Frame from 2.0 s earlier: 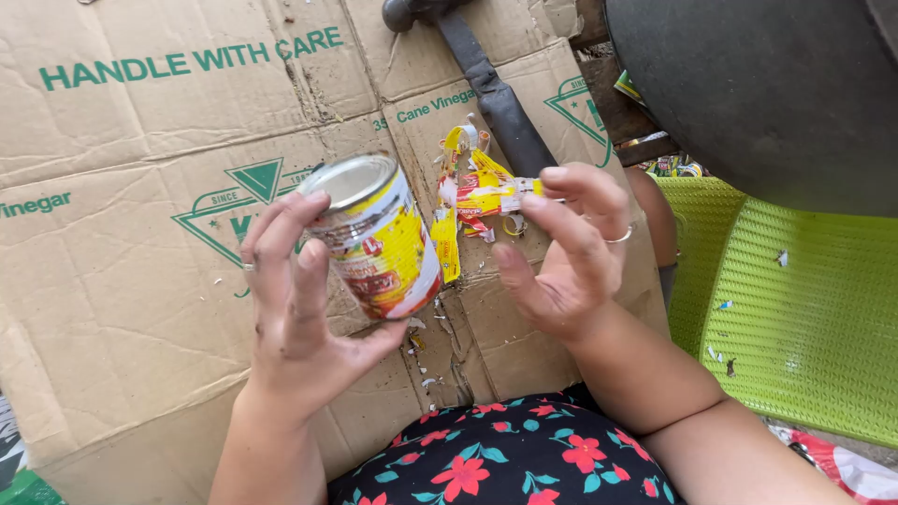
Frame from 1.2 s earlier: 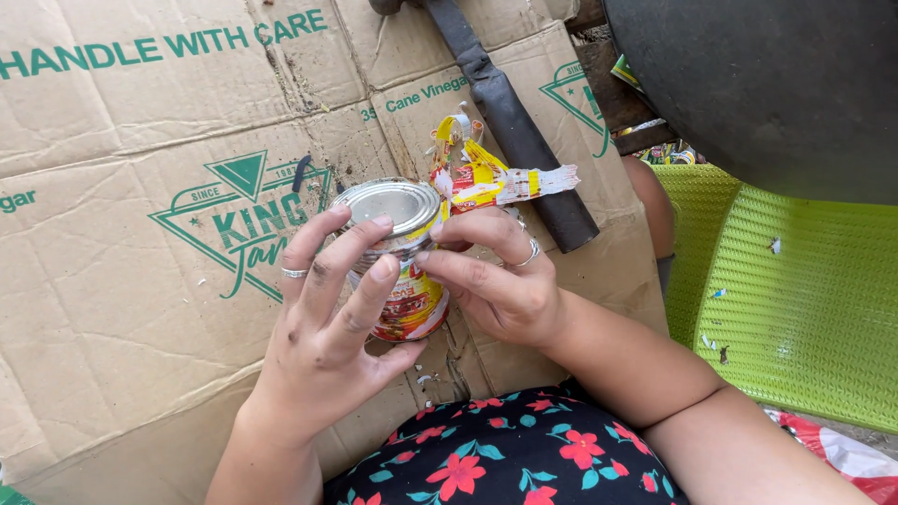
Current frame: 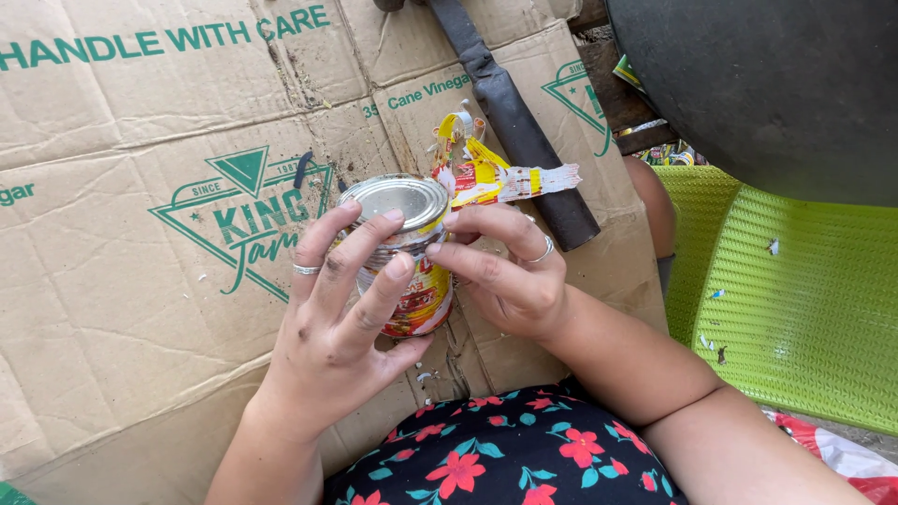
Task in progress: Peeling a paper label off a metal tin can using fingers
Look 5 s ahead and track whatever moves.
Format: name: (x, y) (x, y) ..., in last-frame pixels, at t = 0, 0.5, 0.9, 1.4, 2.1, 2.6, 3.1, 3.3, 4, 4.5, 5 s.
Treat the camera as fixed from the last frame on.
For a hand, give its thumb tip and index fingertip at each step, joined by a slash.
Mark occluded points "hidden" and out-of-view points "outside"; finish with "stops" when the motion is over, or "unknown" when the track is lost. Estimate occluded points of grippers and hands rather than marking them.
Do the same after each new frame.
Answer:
tin can with a torn yellow and red label: (401, 257) (412, 249) (418, 247) (411, 247) (401, 243) (408, 236) (399, 227) (395, 229) (374, 222) (353, 222) (410, 242)
left hand: (421, 325)/(416, 261) (428, 314)/(412, 258) (435, 318)/(426, 265) (430, 311)/(417, 257) (406, 325)/(364, 206) (406, 304)/(401, 232) (415, 299)/(370, 206) (408, 309)/(378, 207) (390, 300)/(291, 196) (376, 295)/(235, 186) (428, 333)/(375, 251)
right hand: (448, 252)/(432, 250) (451, 247)/(448, 250) (446, 266)/(436, 260) (445, 247)/(443, 251) (472, 251)/(464, 250) (451, 256)/(463, 247) (445, 252)/(460, 249) (450, 253)/(465, 252) (490, 236)/(504, 236) (487, 248)/(509, 236) (424, 302)/(429, 201)

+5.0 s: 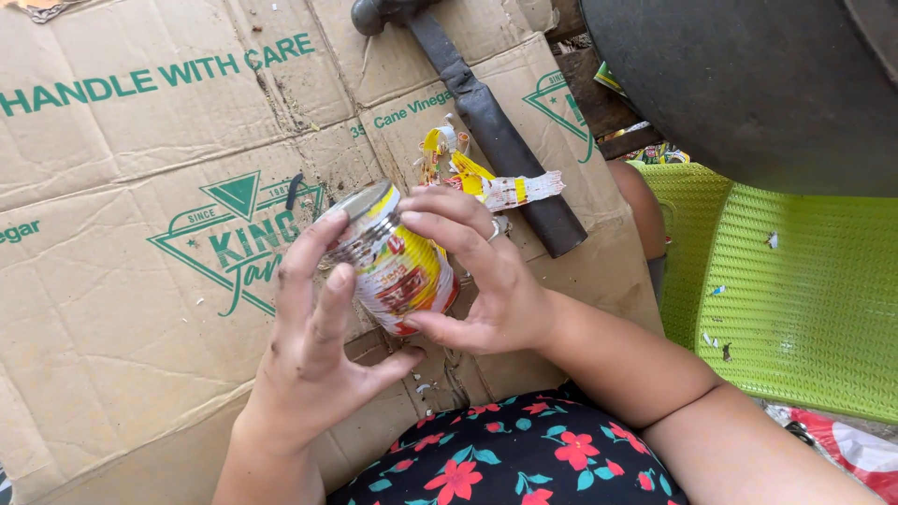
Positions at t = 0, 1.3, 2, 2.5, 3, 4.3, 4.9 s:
tin can with a torn yellow and red label: (393, 260) (393, 262) (392, 259) (397, 264) (396, 264) (393, 263) (396, 280)
left hand: (418, 346)/(352, 273) (412, 333)/(396, 294) (416, 329)/(340, 256) (430, 332)/(354, 256) (427, 331)/(360, 274) (412, 331)/(365, 254) (411, 351)/(392, 275)
right hand: (411, 316)/(407, 219) (431, 257)/(412, 252) (433, 264)/(413, 261) (418, 274)/(410, 227) (429, 270)/(418, 262) (427, 261)/(425, 250) (427, 270)/(418, 262)

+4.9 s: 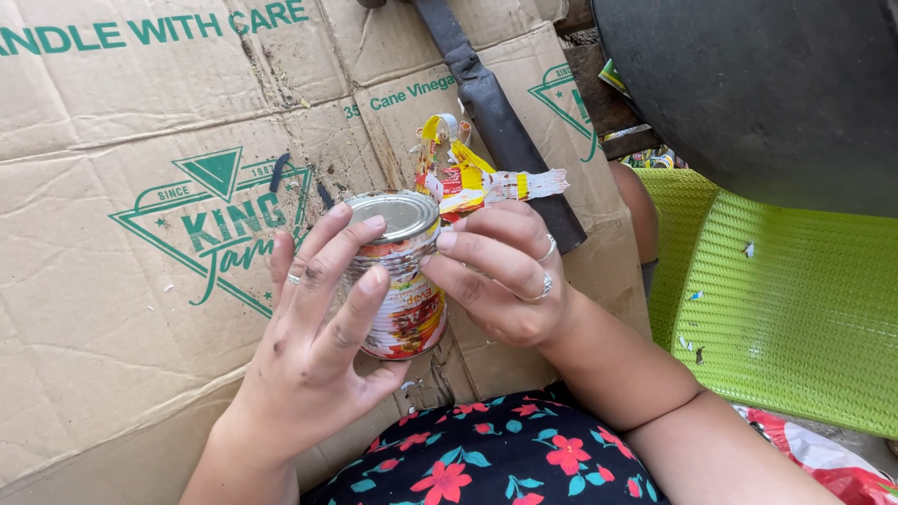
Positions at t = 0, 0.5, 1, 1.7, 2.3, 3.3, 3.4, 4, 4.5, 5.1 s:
tin can with a torn yellow and red label: (396, 275) (398, 275) (400, 275) (397, 261) (384, 238) (378, 226) (374, 225) (336, 229) (377, 258) (388, 271)
left hand: (405, 350)/(397, 271) (402, 349)/(397, 268) (406, 346)/(398, 265) (398, 339)/(351, 235) (393, 302)/(339, 230) (384, 300)/(349, 220) (384, 301)/(334, 214) (365, 298)/(230, 180) (410, 320)/(373, 261) (368, 332)/(273, 185)
right hand: (429, 266)/(422, 257) (427, 269)/(432, 253) (432, 271)/(425, 268) (444, 266)/(438, 258) (445, 294)/(456, 237) (451, 246)/(460, 251) (450, 247)/(462, 252) (449, 234)/(458, 220) (418, 308)/(440, 189) (415, 319)/(442, 176)

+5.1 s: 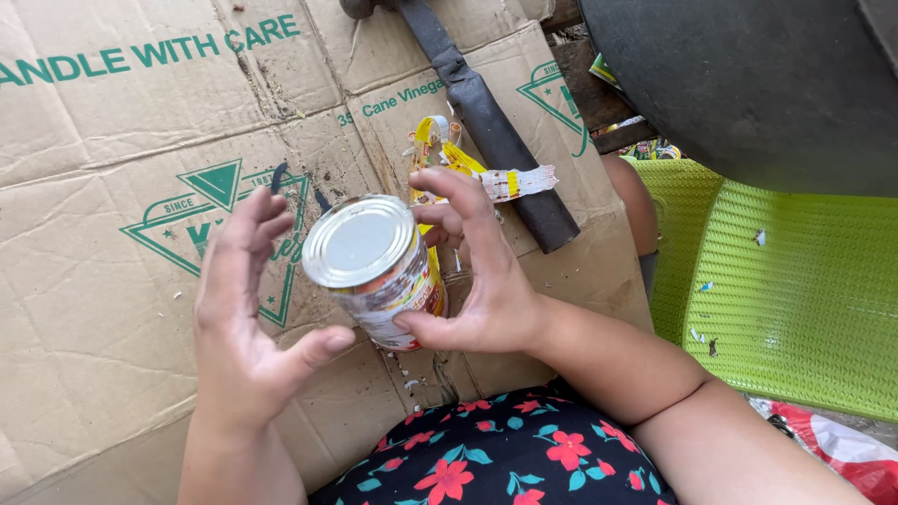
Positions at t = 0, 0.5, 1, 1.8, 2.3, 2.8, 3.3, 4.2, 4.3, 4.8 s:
tin can with a torn yellow and red label: (376, 272) (339, 288) (327, 261) (345, 252) (351, 254) (352, 254) (349, 254) (343, 248) (345, 252) (354, 260)
left hand: (356, 330)/(263, 194) (350, 345)/(276, 209) (376, 349)/(293, 258) (361, 320)/(296, 237) (378, 323)/(305, 249) (376, 316)/(306, 250) (376, 318)/(300, 253) (385, 365)/(268, 184) (373, 363)/(295, 186) (375, 342)/(303, 190)
right hand: (405, 318)/(424, 178) (406, 325)/(415, 226) (395, 296)/(388, 264) (385, 289)/(382, 269) (385, 288)/(388, 275) (392, 286)/(406, 279) (392, 283)/(404, 276) (396, 287)/(381, 267) (398, 285)/(382, 266) (402, 278)/(398, 267)

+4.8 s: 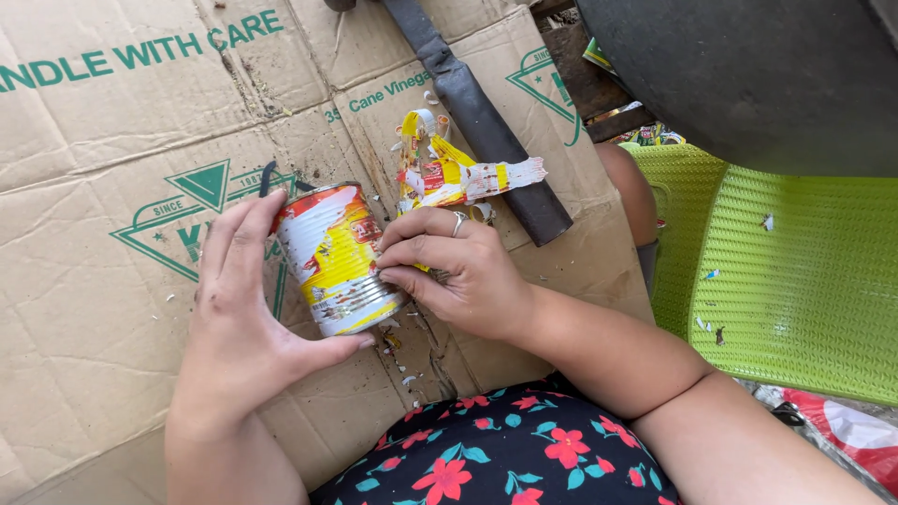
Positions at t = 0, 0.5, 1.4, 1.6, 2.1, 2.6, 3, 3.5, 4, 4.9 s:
tin can with a torn yellow and red label: (338, 260) (342, 254) (345, 250) (351, 252) (333, 248) (333, 236) stops
left hand: (363, 342)/(282, 191) (372, 338)/(280, 193) (369, 331)/(282, 197) (366, 336)/(291, 200) (352, 336)/(251, 197) (365, 313)/(267, 193) (365, 312)/(280, 196) (367, 319)/(282, 199) (365, 313)/(280, 202) (367, 315)/(276, 204)
right hand: (387, 277)/(382, 266) (391, 271)/(389, 263) (401, 263)/(399, 253) (409, 252)/(410, 241) (449, 190)/(450, 180) (393, 268)/(387, 252) (385, 273)/(385, 258) (394, 257)/(389, 249) (387, 265)/(386, 248) (391, 275)/(388, 243)

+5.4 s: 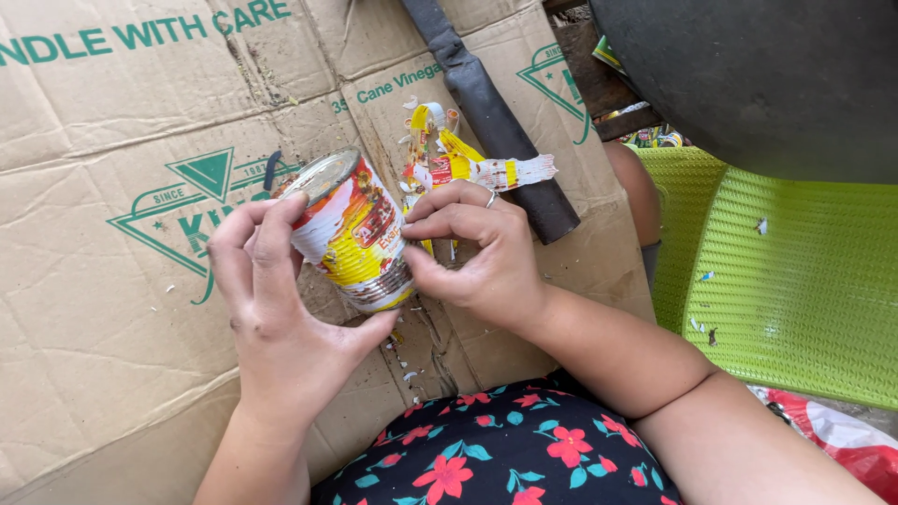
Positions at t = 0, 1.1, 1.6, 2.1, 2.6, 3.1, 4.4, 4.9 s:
tin can with a torn yellow and red label: (351, 231) (348, 233) (350, 232) (354, 232) (348, 232) (348, 237) (352, 262) (363, 260)
left hand: (382, 306)/(296, 197) (381, 301)/(290, 195) (389, 301)/(289, 193) (395, 299)/(294, 194) (376, 308)/(285, 187) (384, 312)/(292, 193) (367, 331)/(295, 196) (376, 332)/(313, 179)
right hand: (411, 257)/(409, 239) (410, 261)/(409, 236) (404, 265)/(402, 250) (420, 254)/(419, 246) (411, 268)/(410, 236) (414, 258)/(416, 248) (403, 280)/(390, 269) (404, 285)/(391, 271)

